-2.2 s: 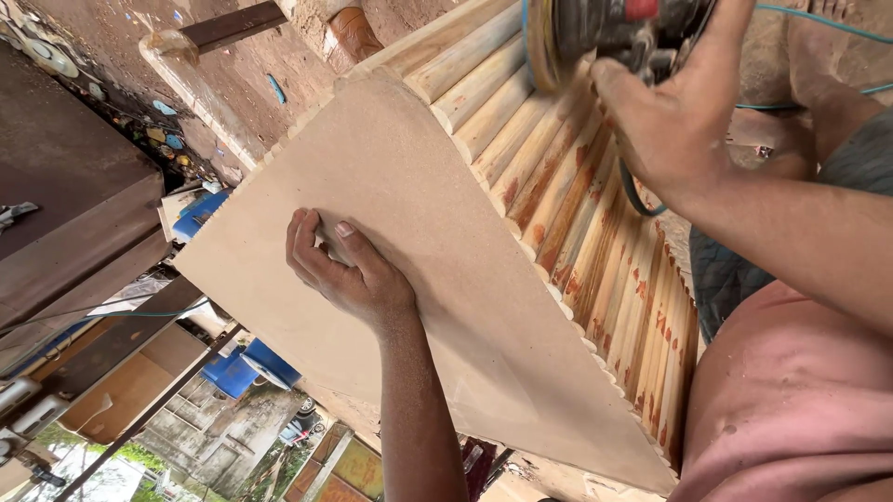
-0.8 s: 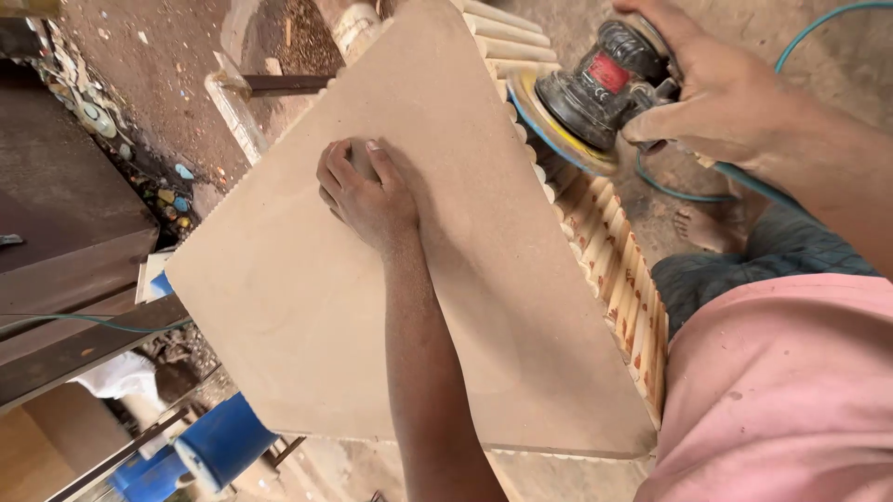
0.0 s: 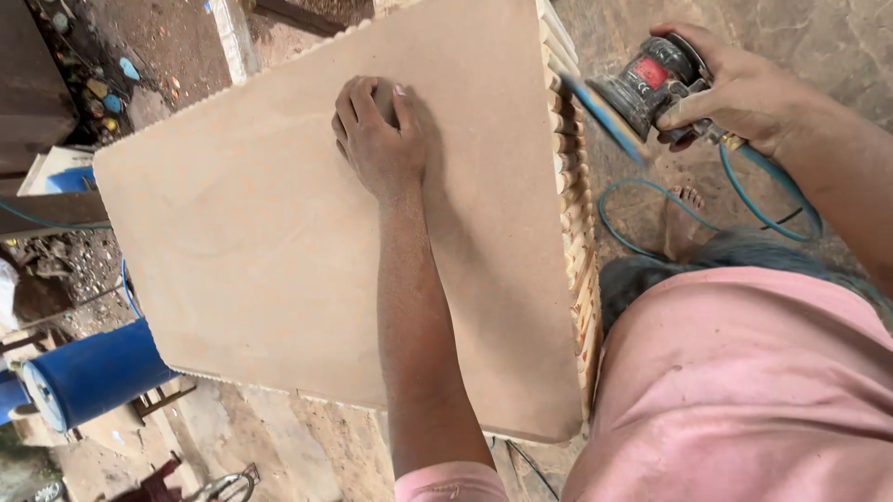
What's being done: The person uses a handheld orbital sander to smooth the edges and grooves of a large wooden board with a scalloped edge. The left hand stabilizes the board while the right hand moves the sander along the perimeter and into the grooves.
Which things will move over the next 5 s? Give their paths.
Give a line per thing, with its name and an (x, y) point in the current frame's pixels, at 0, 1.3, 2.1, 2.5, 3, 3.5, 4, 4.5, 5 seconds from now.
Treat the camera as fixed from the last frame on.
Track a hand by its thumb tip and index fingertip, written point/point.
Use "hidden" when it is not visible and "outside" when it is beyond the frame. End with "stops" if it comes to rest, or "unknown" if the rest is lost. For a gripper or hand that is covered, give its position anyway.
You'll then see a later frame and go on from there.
black orbital sander with red label: (642, 88) (643, 98) (644, 66) (637, 70) (631, 92) (632, 96) (632, 82) (635, 65) (621, 72)
left hand: (399, 92)/(375, 79) (396, 98)/(376, 84) (405, 89)/(381, 74) (418, 83)/(393, 74) (416, 77)/(387, 68) (416, 77)/(394, 68) (413, 82)/(391, 71) stops
right hand: (666, 129)/(650, 37) (666, 119)/(658, 50) (624, 92)/(715, 35) (623, 84)/(670, 49) (635, 97)/(647, 95) (644, 100)/(657, 99) (631, 100)/(673, 72) (630, 99)/(696, 64) (626, 88)/(658, 74)

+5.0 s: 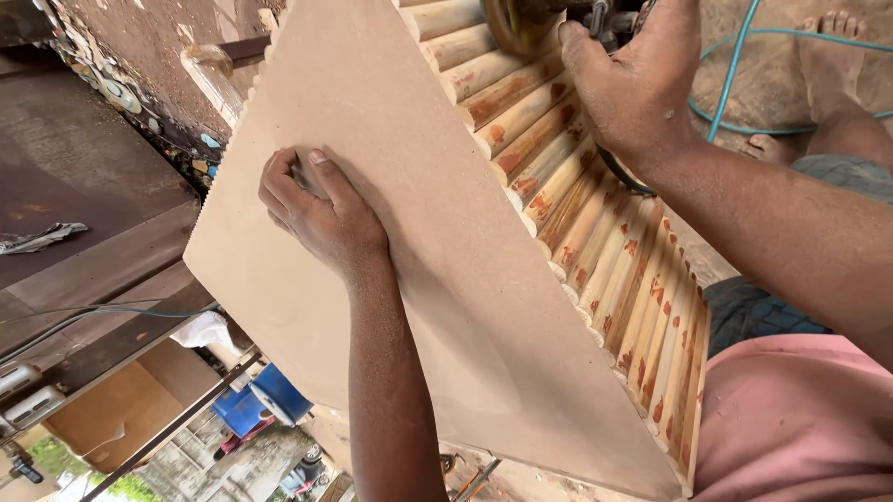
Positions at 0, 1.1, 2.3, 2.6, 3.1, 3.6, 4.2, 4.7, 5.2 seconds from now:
black orbital sander with red label: (558, 20) hidden (524, 23) (512, 26) (579, 36) (653, 23) outside outside outside
left hand: (315, 155)/(292, 149) (310, 156)/(287, 148) (326, 160)/(299, 159) (328, 159)/(297, 157) (323, 161)/(297, 159) (304, 173)/(289, 168) (295, 181)/(283, 167) (295, 175)/(274, 161) (297, 127)/(286, 127)
right hand: (576, 35)/(610, 1) (588, 23)/(599, 25) (540, 18)/(553, 26) (542, 6)/(563, 30) (596, 72)/(624, 6) (653, 56)/(690, 6) (616, 27)/outside (621, 48)/outside (626, 38)/outside

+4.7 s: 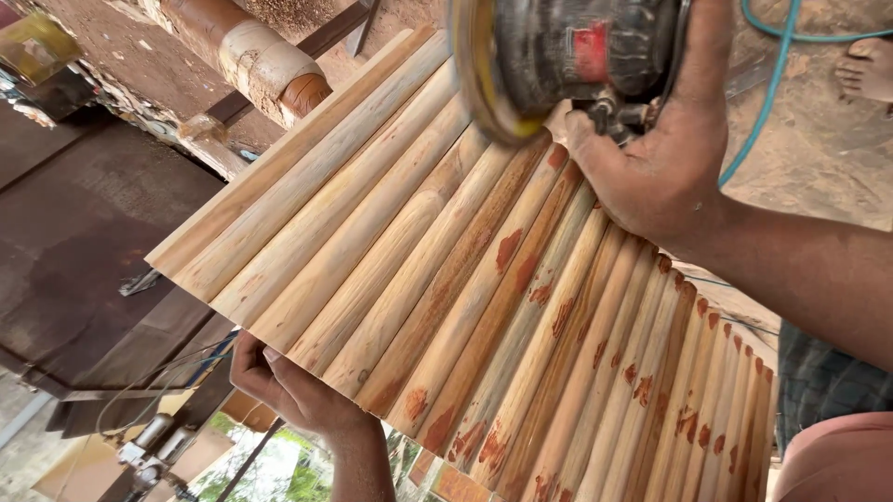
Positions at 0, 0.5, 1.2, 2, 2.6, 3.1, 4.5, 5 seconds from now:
black orbital sander with red label: (565, 59) (589, 17) outside outside (854, 122) (586, 177) (474, 269) (518, 222)
left hand: (273, 352)/(254, 331) (254, 317)/(249, 305) (255, 320)/(244, 307) (266, 320)/(241, 312) (258, 319)/(242, 315) (269, 315)/(248, 309) (290, 304)/(269, 312) unknown
right hand: (584, 112)/outside (597, 65)/outside (606, 35)/outside (600, 21)/outside outside (676, 222)/(592, 23) (556, 315)/(389, 187) (591, 260)/(439, 139)

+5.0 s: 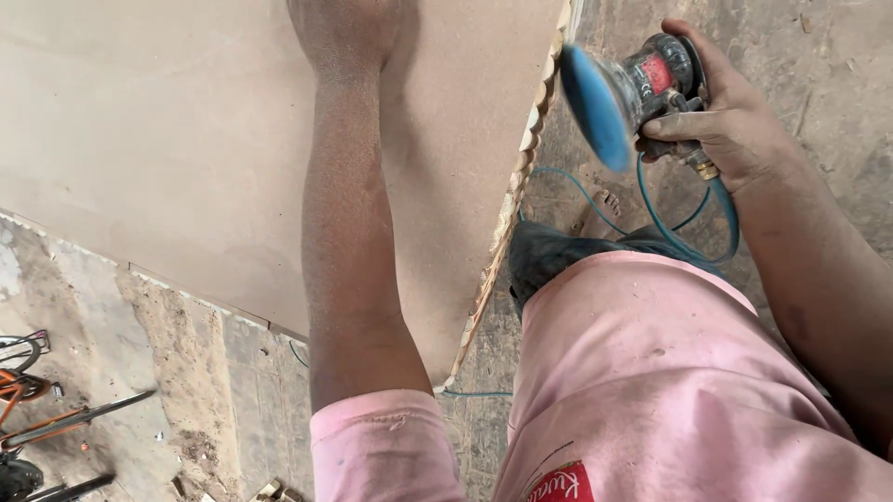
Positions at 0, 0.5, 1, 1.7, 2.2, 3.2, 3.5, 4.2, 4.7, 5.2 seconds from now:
black orbital sander with red label: (635, 92) (634, 79) (636, 67) (638, 78) (638, 78) (630, 22) (618, 17) (660, 30) (647, 30) (642, 50)
right hand: (652, 132)/(668, 22) (648, 119)/(664, 16) (648, 114)/(673, 2) (649, 117)/(673, 27) (643, 113)/(677, 29) (630, 31)/(671, 14) (632, 26)/(662, 12) (631, 50)/(734, 24) (617, 57)/(739, 40) (619, 63)/(702, 46)

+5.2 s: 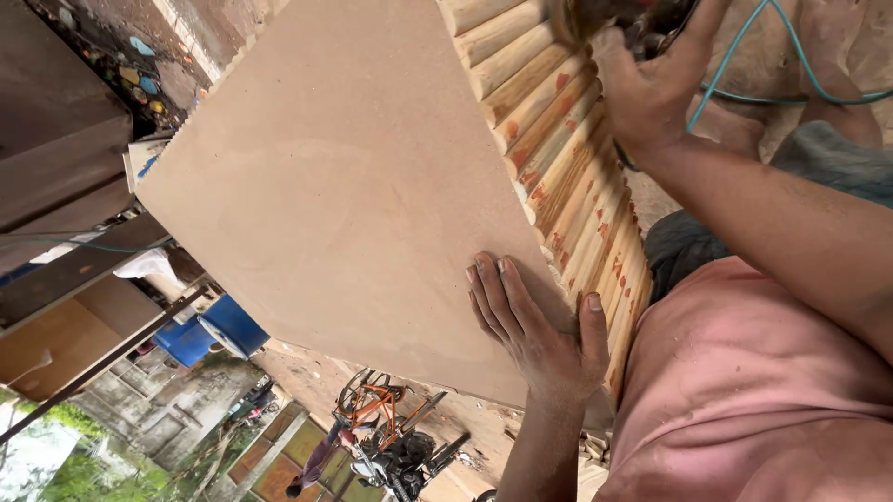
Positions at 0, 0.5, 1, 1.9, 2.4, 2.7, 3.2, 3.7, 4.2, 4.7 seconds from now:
black orbital sander with red label: (625, 20) (629, 120) (630, 125) (650, 72) (662, 64) (655, 101) (660, 68) (606, 52) (612, 48) (611, 57)
right hand: (611, 42)/outside (638, 178)/(663, 41) (676, 182)/(657, 44) (686, 109)/outside (693, 89)/outside (699, 140)/(667, 16) (677, 101)/outside (601, 78)/(645, 8) (598, 74)/outside (603, 77)/(681, 13)

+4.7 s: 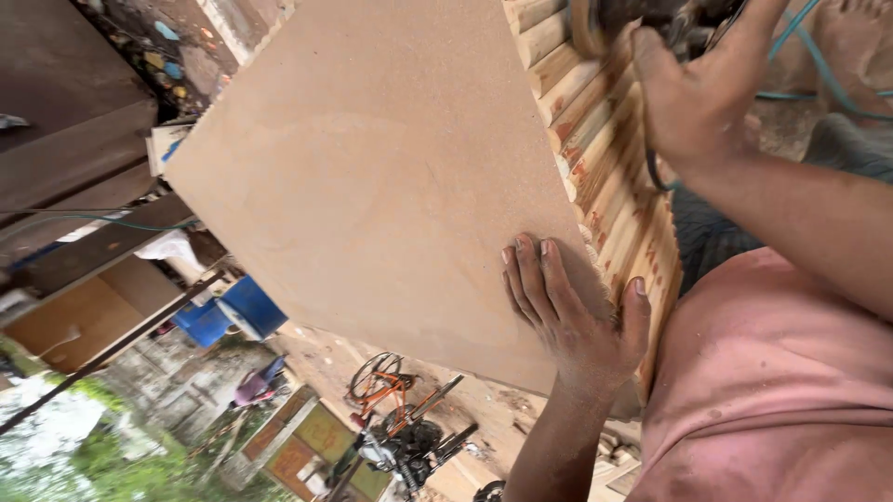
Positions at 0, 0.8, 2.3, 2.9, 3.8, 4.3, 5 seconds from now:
black orbital sander with red label: (653, 21) (678, 12) (655, 5) outside (675, 9) outside outside
left hand: (633, 282)/(542, 244) (633, 298)/(546, 256) (620, 303)/(538, 263) (613, 304)/(533, 267) (602, 306)/(523, 270) (613, 306)/(536, 270) (615, 295)/(537, 262)
right hand: (642, 44)/outside (649, 60)/outside (658, 46)/outside (658, 2)/outside (671, 32)/outside (680, 4)/outside (686, 1)/outside

